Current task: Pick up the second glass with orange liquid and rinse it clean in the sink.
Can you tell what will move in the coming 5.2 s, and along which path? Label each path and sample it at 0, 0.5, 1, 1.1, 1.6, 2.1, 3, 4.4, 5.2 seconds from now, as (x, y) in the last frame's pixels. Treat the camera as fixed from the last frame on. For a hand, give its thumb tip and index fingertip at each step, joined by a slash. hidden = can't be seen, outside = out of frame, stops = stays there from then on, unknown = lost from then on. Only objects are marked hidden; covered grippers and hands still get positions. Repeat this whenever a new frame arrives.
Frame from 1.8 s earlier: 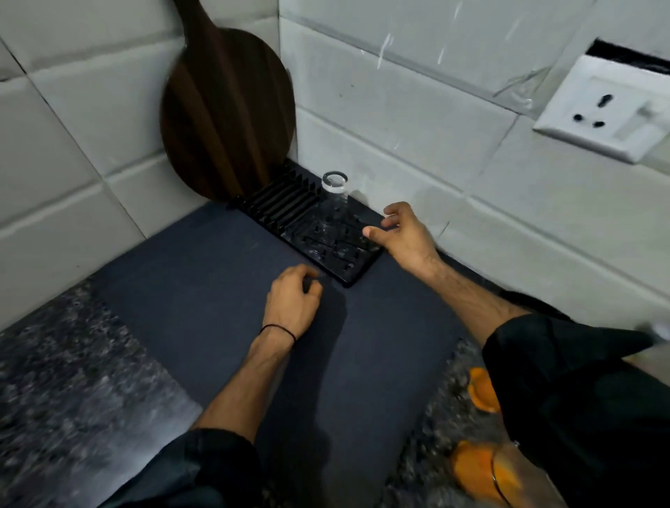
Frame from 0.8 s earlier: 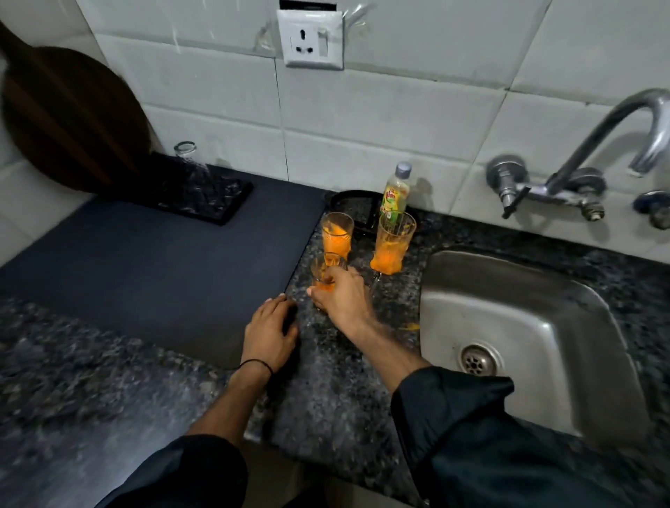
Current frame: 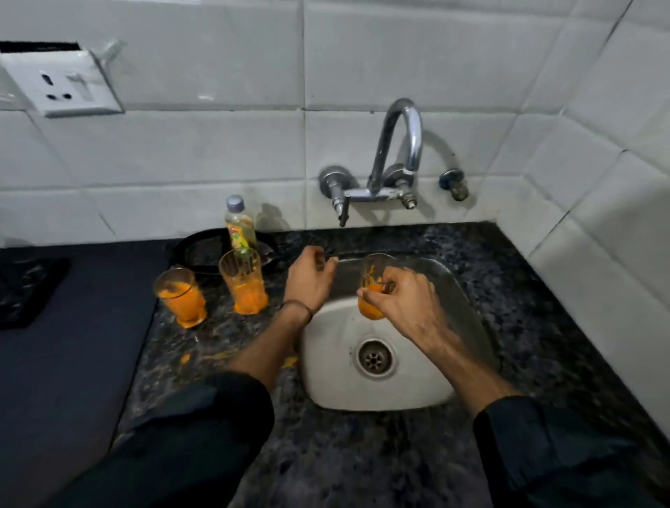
plain clear drinking glass: (375, 287) (401, 275) (390, 265) (386, 268) (385, 286) (378, 285) (367, 279) (369, 282) (372, 283)
left hand: (335, 258)/(322, 254) (347, 199)/(354, 217) (396, 247)/(380, 240) (393, 240)/(389, 244) (386, 263)/(380, 263) (378, 264)/(385, 269) (360, 271)/(376, 271) (363, 268)/(384, 272) (372, 266)/(393, 268)
right hand: (360, 289)/(389, 297) (391, 274)/(409, 276) (400, 217)/(384, 233) (400, 222)/(384, 233) (403, 237)/(381, 255) (394, 297)/(380, 295) (371, 271)/(373, 273) (377, 287)/(370, 290) (386, 290)/(378, 289)

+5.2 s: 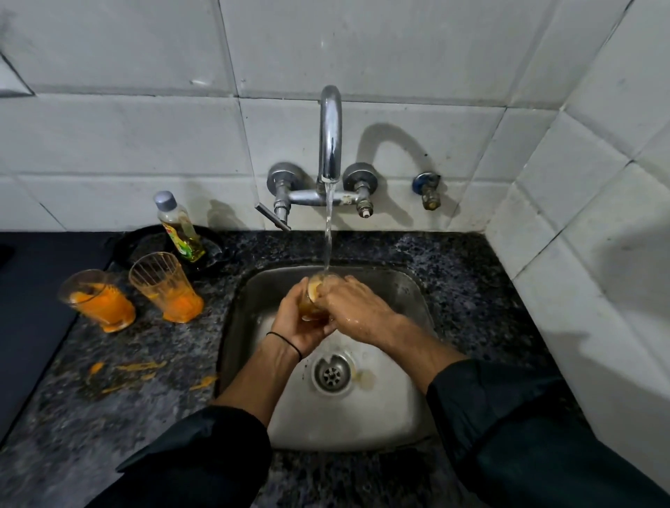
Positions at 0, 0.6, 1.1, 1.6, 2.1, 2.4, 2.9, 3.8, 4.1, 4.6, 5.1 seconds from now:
plain clear drinking glass: (314, 299) (318, 302) (311, 302) (316, 306) (318, 305) (315, 308) (321, 294) (313, 304) (315, 302) (317, 286) (314, 314)
left hand: (312, 280)/(336, 284) (308, 289)/(324, 295) (310, 282)/(330, 295) (314, 290)/(332, 295) (310, 290)/(334, 301) (311, 291)/(331, 297) (317, 282)/(303, 274) (308, 293)/(323, 302) (305, 290)/(321, 294) (316, 278)/(308, 270) (305, 294)/(326, 300)
right hand: (318, 312)/(311, 308) (318, 311)/(308, 306) (317, 320)/(310, 318) (310, 320)/(309, 311) (320, 322)/(311, 321) (315, 323)/(312, 322) (333, 277)/(321, 285) (304, 313)/(307, 315) (299, 301)/(306, 299) (314, 308)/(306, 274) (303, 307)/(309, 316)

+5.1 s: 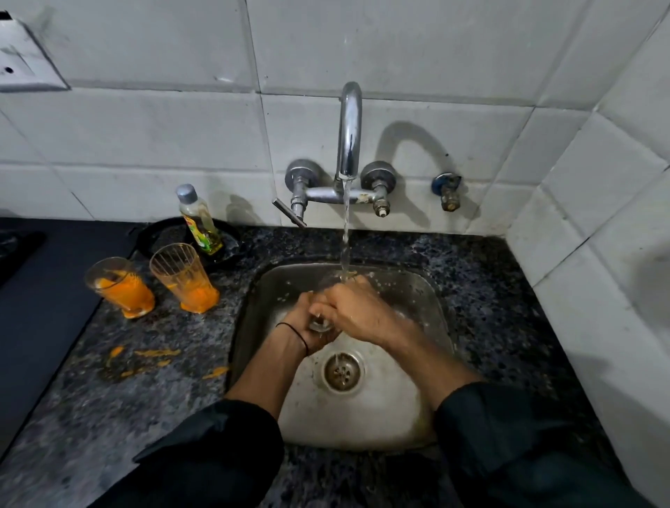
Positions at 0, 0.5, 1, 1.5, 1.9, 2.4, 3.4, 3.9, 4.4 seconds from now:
plain clear drinking glass: (326, 311) (325, 296) (336, 286) (339, 296) (347, 292) (349, 299) (346, 299) (345, 291) (341, 288)
left hand: (318, 291)/(338, 298) (314, 284)/(341, 294) (315, 260)/(344, 274) (316, 267)/(348, 283) (339, 252)/(351, 262) (331, 262)/(370, 281) (371, 321)/(364, 311) (372, 308)/(370, 296) (365, 308)/(353, 296)
right hand: (315, 303)/(321, 312) (325, 292)/(328, 291) (321, 262)/(338, 256) (336, 277)/(345, 256) (366, 254)/(337, 261) (373, 254)/(348, 267) (348, 252)/(348, 276) (351, 234)/(353, 251) (347, 239)/(345, 263)

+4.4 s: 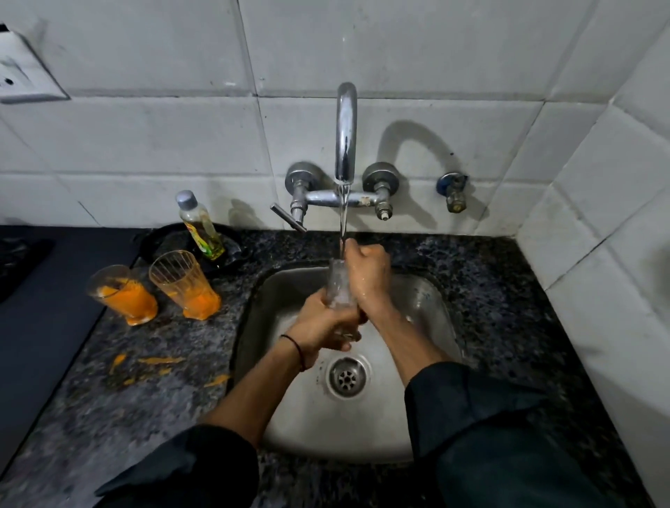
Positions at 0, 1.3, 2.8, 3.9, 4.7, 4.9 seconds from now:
left hand: (366, 316)/(355, 302) (357, 313)/(333, 284) (333, 301)/(346, 274) (348, 248)/(343, 285) (329, 262)/(358, 281) (330, 260)/(357, 293)
right hand: (347, 244)/(345, 269) (338, 242)/(332, 273) (333, 313)/(310, 291) (355, 273)/(332, 288) (324, 260)/(344, 252) (347, 249)/(339, 262)

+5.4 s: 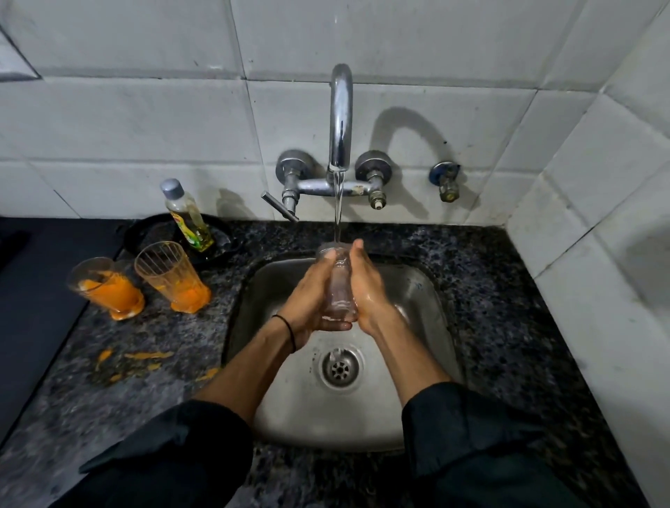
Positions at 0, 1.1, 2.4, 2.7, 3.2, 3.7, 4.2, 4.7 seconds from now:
plain clear drinking glass: (337, 283) (340, 275) (341, 255) (335, 270) (329, 265) (330, 267) (334, 311) (298, 335)
metal tap lever handle: (280, 206) (280, 206) (280, 206) (280, 206) (278, 206) (290, 197) (287, 208) (287, 208)
left hand: (332, 251)/(348, 264) (345, 254)/(349, 258) (368, 255)/(326, 211) (358, 230)/(339, 238) (295, 207)/(291, 218) (294, 206)/(286, 191) (255, 296)/(267, 293) (163, 286)/(178, 275)
right hand: (355, 241)/(333, 250) (363, 235)/(335, 247) (346, 259)/(319, 268) (361, 253)/(343, 252) (306, 275)/(330, 236) (327, 242)/(339, 237) (329, 294)/(307, 309) (270, 333)/(300, 297)

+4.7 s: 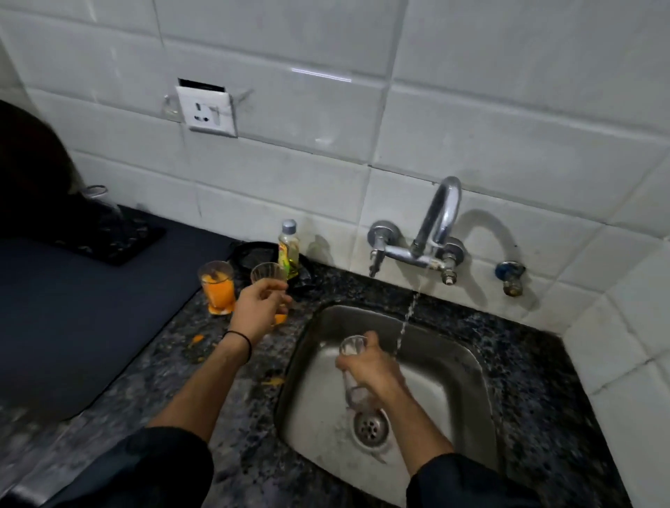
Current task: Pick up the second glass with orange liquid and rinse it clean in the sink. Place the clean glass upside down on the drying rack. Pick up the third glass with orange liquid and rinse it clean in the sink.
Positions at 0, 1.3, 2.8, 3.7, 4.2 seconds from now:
plain clear drinking glass: (357, 372) (115, 218) (69, 218) stops
tall ribbed drinking glass: (271, 291) hidden hidden (265, 291) (300, 311)
left hand: (275, 296)/(286, 290) (63, 259)/(64, 253) (72, 268)/(69, 255) (185, 331)/(192, 313) (207, 331)/(214, 325)
right hand: (338, 361)/(365, 339) (97, 225)/(123, 213) (91, 221)/(85, 216) (243, 296)/(264, 282) (284, 315)/(307, 305)

